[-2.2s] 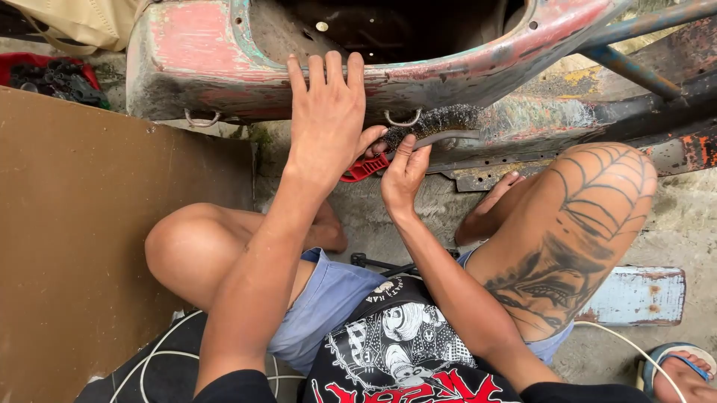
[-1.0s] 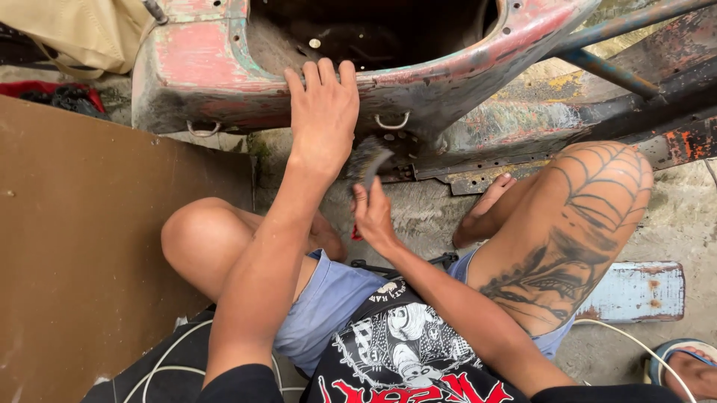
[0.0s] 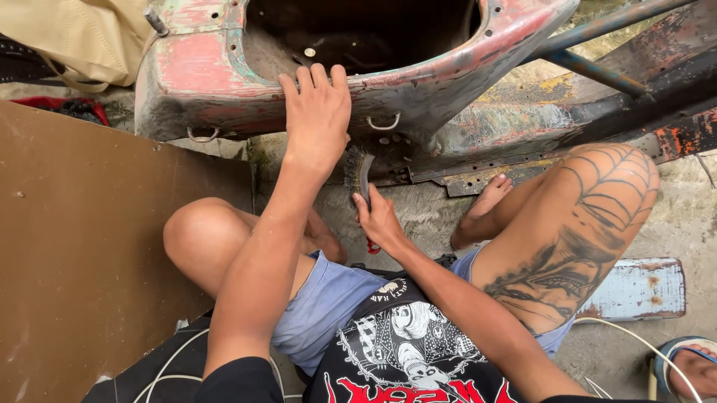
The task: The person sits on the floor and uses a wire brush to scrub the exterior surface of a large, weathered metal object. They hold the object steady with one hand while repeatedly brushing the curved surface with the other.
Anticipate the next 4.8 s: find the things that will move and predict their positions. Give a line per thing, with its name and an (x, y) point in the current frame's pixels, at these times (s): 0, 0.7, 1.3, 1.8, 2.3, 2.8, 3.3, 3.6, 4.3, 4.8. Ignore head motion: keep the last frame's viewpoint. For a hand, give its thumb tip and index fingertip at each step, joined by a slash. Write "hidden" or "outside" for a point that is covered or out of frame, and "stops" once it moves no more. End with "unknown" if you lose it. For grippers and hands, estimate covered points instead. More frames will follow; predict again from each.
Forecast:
wire brush with red handle: (363, 193) (478, 155) (427, 153) (421, 159) (425, 162) (448, 146) (443, 129) (427, 129) (435, 132) (438, 136)
left hand: (342, 132)/(333, 80) (370, 158)/(351, 120) (377, 153)/(371, 143) (359, 156)/(357, 148) (368, 165)/(367, 158) (395, 163)/(392, 152) (365, 148)/(356, 131) (340, 122)/(334, 58) (323, 128)/(335, 79) (323, 126)/(335, 82)
right hand: (355, 196)/(361, 203) (455, 152)/(462, 161) (440, 167)/(440, 111) (462, 189)/(459, 147) (463, 173)/(467, 122) (432, 147)/(430, 144) (417, 136)/(424, 128) (398, 136)/(412, 154) (407, 135)/(412, 146) (414, 141)/(419, 150)

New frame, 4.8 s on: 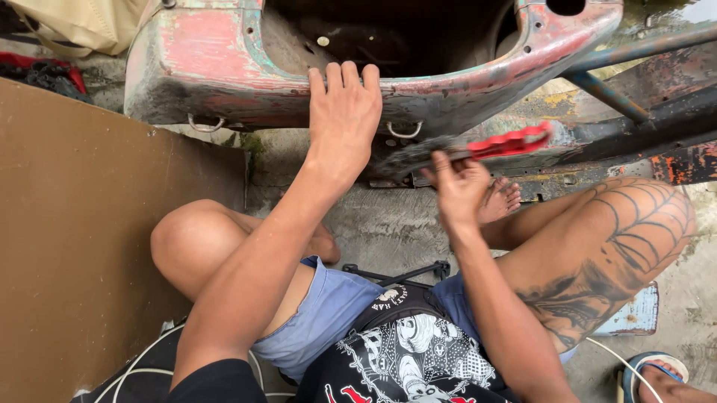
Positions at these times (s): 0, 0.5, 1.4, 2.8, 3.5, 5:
wire brush with red handle: (462, 151) (574, 144) (548, 177) (440, 151) (430, 152) (422, 175)
left hand: (344, 128)/(364, 84) (340, 129)/(364, 87) (468, 184)/(470, 146) (373, 111)/(343, 77) (372, 123)/(348, 84) (372, 121)/(348, 85)
right hand: (436, 154)/(440, 163) (538, 132)/(537, 145) (580, 189)/(629, 159) (424, 149)/(436, 151) (415, 150)/(429, 151) (411, 174)/(421, 170)

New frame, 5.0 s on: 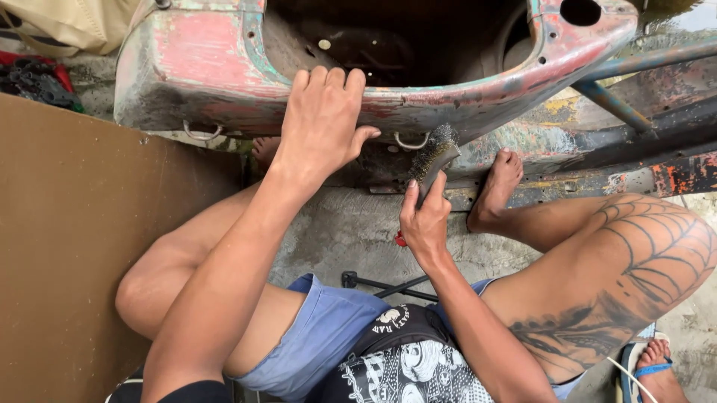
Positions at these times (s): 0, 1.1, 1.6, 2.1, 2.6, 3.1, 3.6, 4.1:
wire brush with red handle: (426, 185) (449, 184) (451, 163) (476, 167) (492, 168) (490, 176) (511, 146) (496, 167)
left hand: (375, 131)/(351, 94) (368, 136)/(352, 98) (357, 145)/(351, 91) (328, 83)/(322, 111) (393, 125)/(339, 7) (381, 159)/(369, 70) (353, 156)/(340, 67) (359, 157)/(342, 71)
right hand: (414, 184)/(424, 179) (440, 189)/(443, 183) (445, 174)/(438, 162) (460, 179)/(465, 167) (476, 181)/(479, 168) (486, 181)/(466, 148) (495, 153)/(478, 129) (487, 171)/(475, 154)

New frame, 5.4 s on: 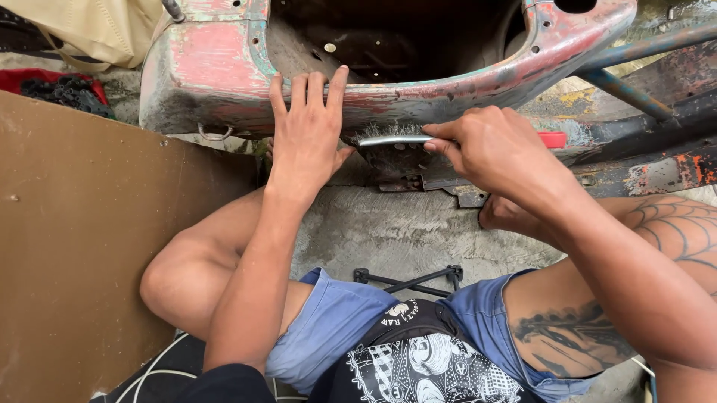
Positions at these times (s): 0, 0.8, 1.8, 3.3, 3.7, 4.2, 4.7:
wire brush with red handle: (457, 139) (456, 141) (449, 145) (461, 139) (471, 142) (471, 138) (541, 120)
left hand: (348, 149)/(340, 69) (338, 152)/(338, 73) (338, 155)/(335, 74) (337, 152)/(336, 74) (338, 152)/(336, 75) (339, 152)/(338, 76) (407, 148)/(361, 67)
right hand: (431, 143)/(429, 128) (433, 143)/(426, 135) (424, 149)/(418, 138) (438, 140)/(429, 137) (449, 144)/(443, 144) (445, 136)/(442, 138) (537, 120)/(525, 114)

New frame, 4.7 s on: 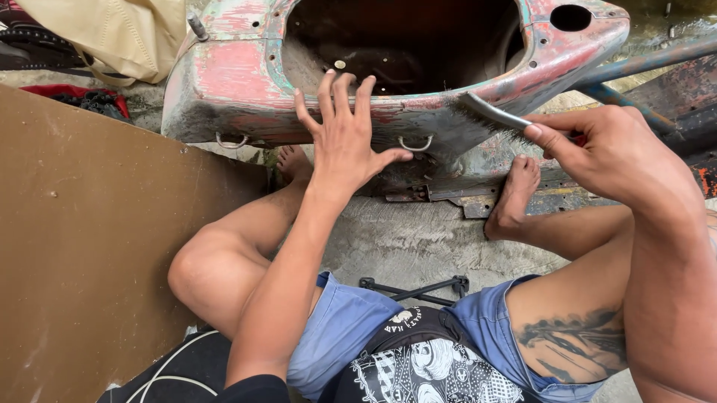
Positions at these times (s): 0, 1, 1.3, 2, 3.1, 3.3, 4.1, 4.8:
wire brush with red handle: (540, 131) (557, 142) (557, 141) (559, 132) (454, 178) (449, 178) (464, 175) (436, 168)
left hand: (413, 157)/(369, 81) (408, 134)/(372, 77) (412, 134)/(373, 79) (355, 91)/(350, 111) (410, 161)/(390, 91) (411, 155)/(393, 87) (420, 144)/(397, 84) (392, 152)/(395, 82)
right hand: (535, 130)/(525, 125) (546, 143)/(537, 135) (548, 143)/(538, 132) (544, 144)/(546, 142) (435, 182)/(446, 177) (433, 184)/(441, 179) (444, 177)/(457, 169) (428, 171)/(438, 157)

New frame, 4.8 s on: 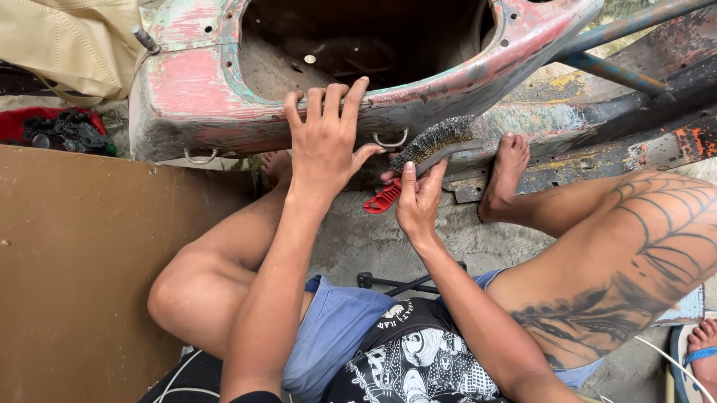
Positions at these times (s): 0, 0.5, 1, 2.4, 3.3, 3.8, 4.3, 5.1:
wire brush with red handle: (419, 163) (416, 156) (380, 202) (392, 206) (425, 167) (435, 172) (430, 173) (407, 158)
left hand: (371, 152)/(363, 80) (378, 146)/(359, 77) (381, 147)/(362, 77) (371, 150)/(363, 79) (386, 152)/(365, 81) (392, 147)/(382, 76) (391, 154)/(379, 83) (391, 141)/(378, 73)
right hand: (411, 167)/(420, 151) (404, 154)/(425, 140) (374, 203)/(378, 200) (379, 207)/(390, 200) (415, 159)/(423, 152) (426, 173)/(437, 162) (421, 175)/(433, 161) (395, 162)/(414, 150)

